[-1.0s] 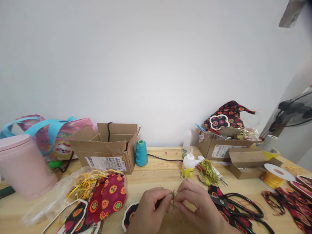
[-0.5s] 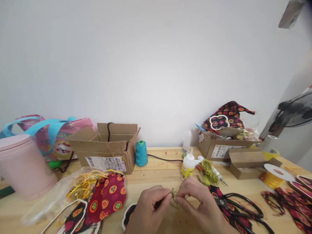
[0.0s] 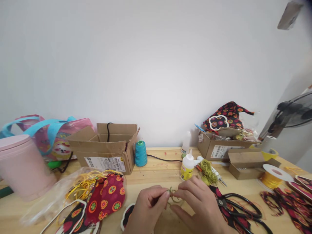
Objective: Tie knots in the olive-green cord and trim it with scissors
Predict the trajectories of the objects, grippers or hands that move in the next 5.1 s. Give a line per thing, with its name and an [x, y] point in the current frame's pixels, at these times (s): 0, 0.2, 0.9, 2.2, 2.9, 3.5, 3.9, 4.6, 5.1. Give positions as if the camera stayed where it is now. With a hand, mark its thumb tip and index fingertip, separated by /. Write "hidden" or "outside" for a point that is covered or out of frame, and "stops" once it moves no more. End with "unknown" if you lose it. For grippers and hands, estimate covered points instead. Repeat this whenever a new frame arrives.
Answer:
olive-green cord: [172, 194] [172, 193] [172, 192] [171, 192] [174, 197] [176, 200] [176, 200] [175, 200] [175, 197]
left hand: [170, 190]/[166, 210] [171, 192]/[168, 212] [169, 190]/[164, 209] [171, 190]/[173, 202] [179, 200]/[176, 216] [180, 201]/[178, 218] [179, 201]/[176, 217] [176, 199]/[176, 215] [174, 196]/[174, 210]
right hand: [174, 202]/[174, 196] [176, 196]/[175, 201] [176, 199]/[172, 199] [179, 193]/[179, 200] [175, 197]/[177, 208] [176, 195]/[181, 205] [177, 195]/[179, 202] [177, 198]/[179, 205] [179, 201]/[182, 206]

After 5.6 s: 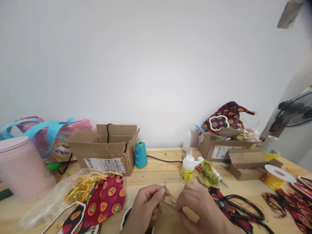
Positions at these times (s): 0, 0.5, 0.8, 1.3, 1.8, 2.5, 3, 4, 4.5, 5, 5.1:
olive-green cord: [169, 196] [170, 195] [170, 195] [170, 195] [174, 199] [175, 204] [176, 205] stops
left hand: [168, 188]/[169, 199] [171, 195]/[171, 207] [170, 194]/[171, 207] [170, 195]/[172, 208] [172, 198]/[172, 211] [175, 203]/[169, 220] [176, 203]/[171, 220] [176, 204]/[170, 220] [176, 202]/[170, 218] [176, 203]/[172, 221] [177, 204]/[172, 221]
right hand: [183, 207]/[178, 213] [173, 201]/[174, 206] [178, 206]/[176, 211] [180, 203]/[179, 210] [177, 198]/[176, 203] [181, 201]/[181, 208] [182, 203]/[182, 209] [181, 202]/[180, 208] [181, 203]/[180, 208] [181, 205]/[178, 209] [181, 205]/[180, 209]

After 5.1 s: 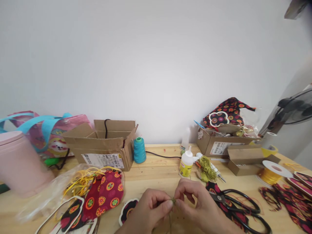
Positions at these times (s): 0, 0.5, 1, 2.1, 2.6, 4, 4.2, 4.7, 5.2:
olive-green cord: [174, 201] [173, 198] [172, 197] [169, 189] [174, 201] [172, 200] [172, 199] [176, 199] [171, 191]
left hand: [175, 199]/[169, 215] [173, 198]/[167, 213] [171, 196]/[171, 209] [170, 189]/[169, 203] [174, 199]/[173, 216] [170, 200]/[175, 211] [169, 201]/[174, 210] [172, 201]/[175, 214] [169, 191]/[170, 204]
right hand: [179, 200]/[177, 204] [174, 195]/[180, 202] [174, 198]/[176, 198] [176, 188]/[173, 177] [174, 206]/[168, 198] [177, 202]/[172, 207] [176, 200]/[170, 206] [174, 190]/[174, 195] [175, 197]/[176, 194]

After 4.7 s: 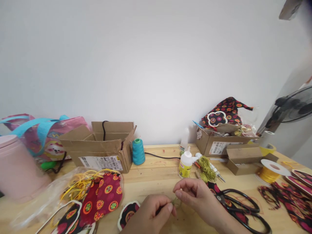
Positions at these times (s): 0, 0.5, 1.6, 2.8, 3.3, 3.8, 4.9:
olive-green cord: [175, 201] [170, 193] [178, 208] [168, 196] [172, 198] [173, 201] [167, 190]
left hand: [171, 203]/[175, 216] [168, 193]/[169, 206] [176, 211]/[182, 227] [165, 192]/[162, 211] [166, 198]/[161, 214] [167, 203]/[166, 220] [166, 190]/[170, 206]
right hand: [174, 192]/[174, 196] [174, 199]/[176, 196] [176, 191]/[177, 198] [175, 202]/[173, 210] [182, 194]/[179, 196] [176, 195]/[176, 202] [164, 208]/[166, 207]

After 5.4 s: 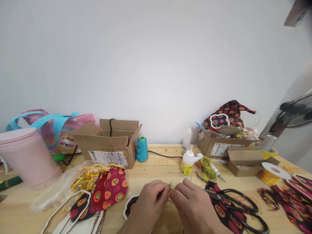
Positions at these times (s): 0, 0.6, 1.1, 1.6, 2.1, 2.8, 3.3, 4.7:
olive-green cord: [171, 186] [177, 199] [173, 191] [171, 188] [172, 187] [174, 199] [179, 204] [173, 188]
left hand: [168, 187]/[167, 203] [172, 198]/[172, 213] [170, 191]/[168, 209] [167, 187]/[164, 204] [171, 186]/[169, 204] [169, 196]/[168, 212] [175, 205]/[164, 218] [170, 187]/[169, 205]
right hand: [174, 194]/[172, 203] [176, 189]/[177, 196] [175, 195]/[178, 204] [175, 196]/[171, 190] [175, 190]/[173, 193] [176, 194]/[176, 199] [180, 196]/[182, 202] [175, 194]/[178, 199]

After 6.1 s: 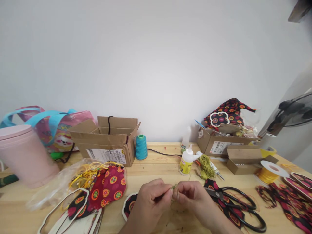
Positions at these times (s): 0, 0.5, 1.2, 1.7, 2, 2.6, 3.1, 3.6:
olive-green cord: [174, 189] [173, 188] [173, 189] [173, 189] [172, 191] [176, 195] [175, 193] [177, 195]
left hand: [171, 189]/[172, 204] [170, 186]/[172, 200] [171, 188]/[173, 205] [171, 188]/[174, 205] [170, 191]/[165, 206] [175, 195]/[169, 212] [172, 191]/[176, 200] [175, 195]/[174, 213]
right hand: [172, 191]/[176, 201] [173, 198]/[172, 192] [177, 188]/[175, 194] [178, 187]/[177, 195] [176, 192]/[175, 196] [176, 188]/[178, 196] [176, 187]/[177, 195] [176, 189]/[180, 198]

